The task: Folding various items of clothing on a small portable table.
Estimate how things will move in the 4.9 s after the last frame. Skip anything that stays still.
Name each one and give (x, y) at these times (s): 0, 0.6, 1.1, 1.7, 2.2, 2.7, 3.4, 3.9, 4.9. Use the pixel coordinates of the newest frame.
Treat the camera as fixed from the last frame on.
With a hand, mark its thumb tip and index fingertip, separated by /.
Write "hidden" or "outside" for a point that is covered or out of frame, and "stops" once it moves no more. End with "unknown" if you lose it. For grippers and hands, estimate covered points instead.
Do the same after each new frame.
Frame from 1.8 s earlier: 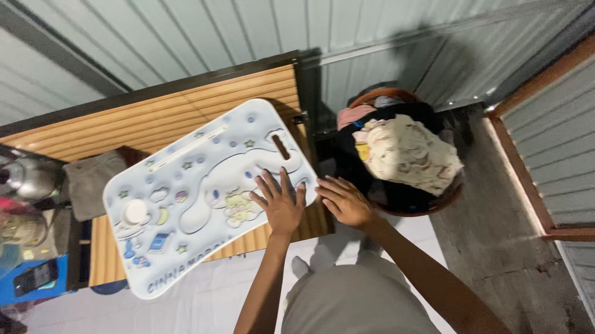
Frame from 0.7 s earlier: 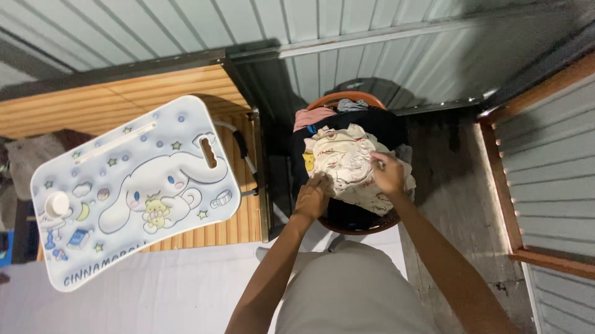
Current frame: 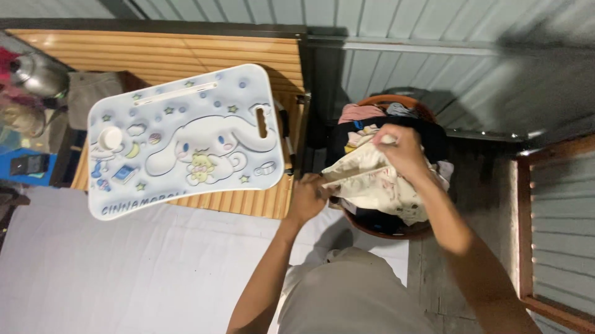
cream cartoon-print pajama pants: (377, 181) (252, 187) (162, 216) (121, 241) (159, 219) (156, 200) (152, 188) (129, 194) (65, 254)
left hand: (331, 190)/(328, 187) (207, 181)/(204, 180) (136, 202)/(143, 204) (110, 220)/(99, 233) (135, 200)/(140, 192) (138, 179)/(154, 194) (77, 161)/(93, 162) (24, 168)/(38, 170) outside
right hand: (377, 147)/(370, 142) (292, 121)/(272, 120) (195, 122)/(180, 113) (167, 154)/(158, 159) (186, 135)/(177, 135) (162, 114)/(136, 102) (233, 196)/(222, 187) (237, 182)/(232, 172) (183, 172)/(178, 163)

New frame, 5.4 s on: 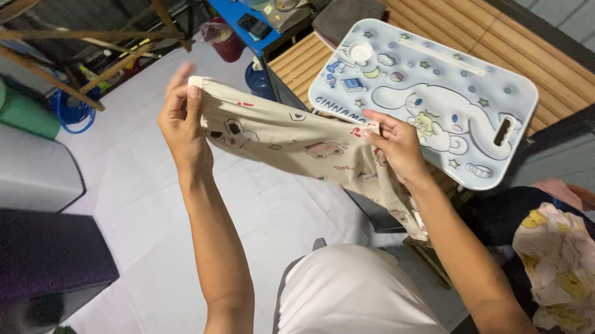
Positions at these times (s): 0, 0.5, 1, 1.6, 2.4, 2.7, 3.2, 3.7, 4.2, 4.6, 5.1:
cream cartoon-print pajama pants: (311, 147) (273, 140) (397, 125) outside (447, 107) (414, 116) (414, 113) (425, 113) (423, 125) (413, 128) (420, 133)
left hand: (197, 86)/(206, 90) (216, 73)/(208, 70) (354, 22)/outside (547, 60)/(580, 26) (378, 58)/(377, 42) (342, 64)/(341, 50) (326, 69)/(327, 50) (409, 85)/(416, 80) (427, 127)/(434, 111) (459, 169)/(467, 158) (466, 193)/(466, 190)
right hand: (362, 138)/(365, 113) (362, 142)/(359, 141) (483, 174)/(478, 166) outside (514, 76)/(512, 72) (463, 78)/(461, 77) (435, 83)/(441, 68) (436, 120)/(441, 107) (494, 156)/(502, 145) (506, 179)/(507, 172) (514, 196)/(509, 191)

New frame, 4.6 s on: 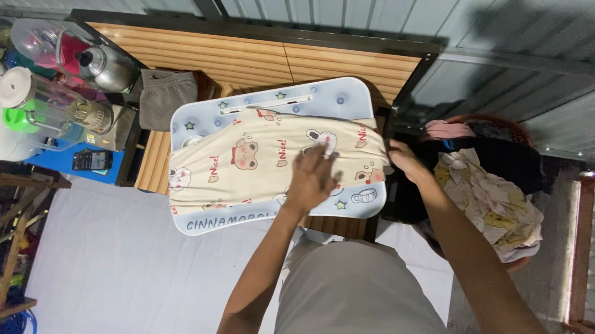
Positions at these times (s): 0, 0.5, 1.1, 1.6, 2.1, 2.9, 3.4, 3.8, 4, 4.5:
cream cartoon-print pajama pants: (277, 160) (285, 161) (288, 163) (313, 157) (293, 161) (290, 162) (307, 158) stops
left hand: (333, 174)/(333, 161) (350, 198)/(347, 196) (364, 166)/(364, 149) (413, 140)/(404, 138) (408, 175)/(413, 169) (365, 180)/(373, 176) (426, 152)/(429, 148) (425, 149)/(429, 145) (425, 152)/(427, 146) (430, 153)/(431, 147)
right hand: (382, 140)/(380, 130) (400, 144)/(395, 141) (403, 166)/(401, 150) (450, 139)/(449, 119) (411, 147)/(405, 127) (412, 152)/(410, 146) (455, 136)/(456, 125) (453, 127)/(454, 125) (454, 127)/(451, 123) (438, 148)/(441, 122)

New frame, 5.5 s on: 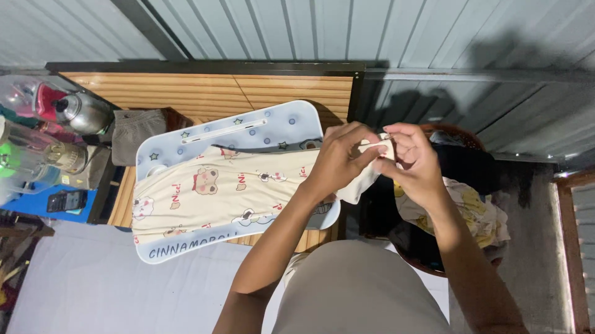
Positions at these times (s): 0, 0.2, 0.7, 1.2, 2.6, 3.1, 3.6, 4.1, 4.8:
cream cartoon-print pajama pants: (253, 186) (260, 188) (273, 185) (273, 179) (196, 167) (192, 170) (172, 181) (270, 172) (343, 167)
left hand: (383, 151)/(376, 146) (372, 157)/(346, 162) (266, 165)/(264, 153) (206, 161)/(204, 163) (51, 174)/(46, 174) (34, 180)/(30, 177) (11, 194)/(5, 191) (170, 135)/(167, 132) (281, 156)/(271, 135)
right hand: (372, 166)/(386, 130) (383, 155)/(397, 125) (407, 142)/(411, 147) (414, 119)/(412, 114) (331, 128)/(325, 83) (330, 135)/(327, 87) (335, 151)/(328, 108) (393, 165)/(409, 118) (493, 157)/(498, 103)

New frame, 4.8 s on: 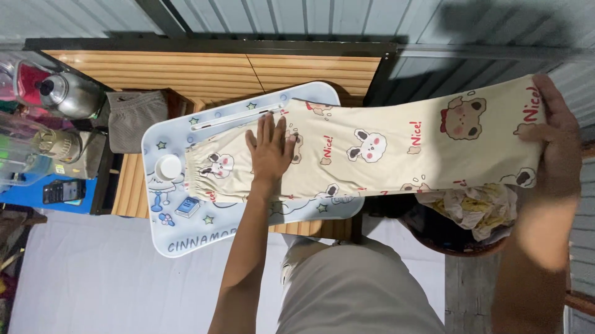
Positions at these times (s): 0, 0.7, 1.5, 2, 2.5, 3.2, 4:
cream cartoon-print pajama pants: (363, 150) (335, 154) (264, 169) (260, 174) (260, 176) (256, 175) (245, 173)
left hand: (293, 139)/(281, 117) (212, 174)/(196, 163) (188, 177)/(179, 168) (219, 148)/(213, 141) (235, 141)/(227, 132) (159, 176)/(146, 175) (142, 221)/(136, 198)
right hand: (527, 138)/(537, 81) (476, 131)/(476, 74) (376, 127)/(378, 109) (270, 135)/(264, 121) (256, 139)/(253, 133) (234, 131)/(232, 127) (226, 122)/(227, 117)

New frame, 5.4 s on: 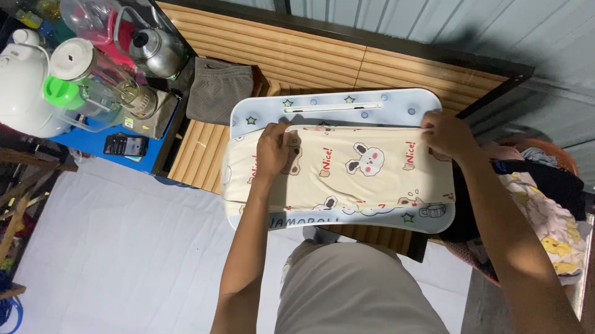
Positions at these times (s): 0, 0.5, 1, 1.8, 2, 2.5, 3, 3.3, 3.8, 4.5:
cream cartoon-print pajama pants: (342, 169) (334, 170) (343, 166) (316, 167) (306, 170) (322, 167) (338, 161) (345, 163) (353, 168) (348, 164)
left hand: (294, 132)/(292, 130) (296, 167)/(302, 152) (218, 156)/(206, 158) (169, 164)/(164, 158) (148, 169)/(145, 163) (195, 142)/(189, 134) (242, 142)/(243, 136) (259, 156)/(247, 148) (277, 155)/(260, 144) (258, 152)/(252, 159)
right hand: (426, 123)/(421, 127) (374, 151)/(361, 129) (289, 166)/(279, 150) (275, 171)/(273, 149) (285, 167)/(282, 146) (237, 148)/(238, 129) (300, 132)/(292, 136) (335, 152)/(354, 121) (379, 174)/(370, 131) (379, 173)/(371, 133)

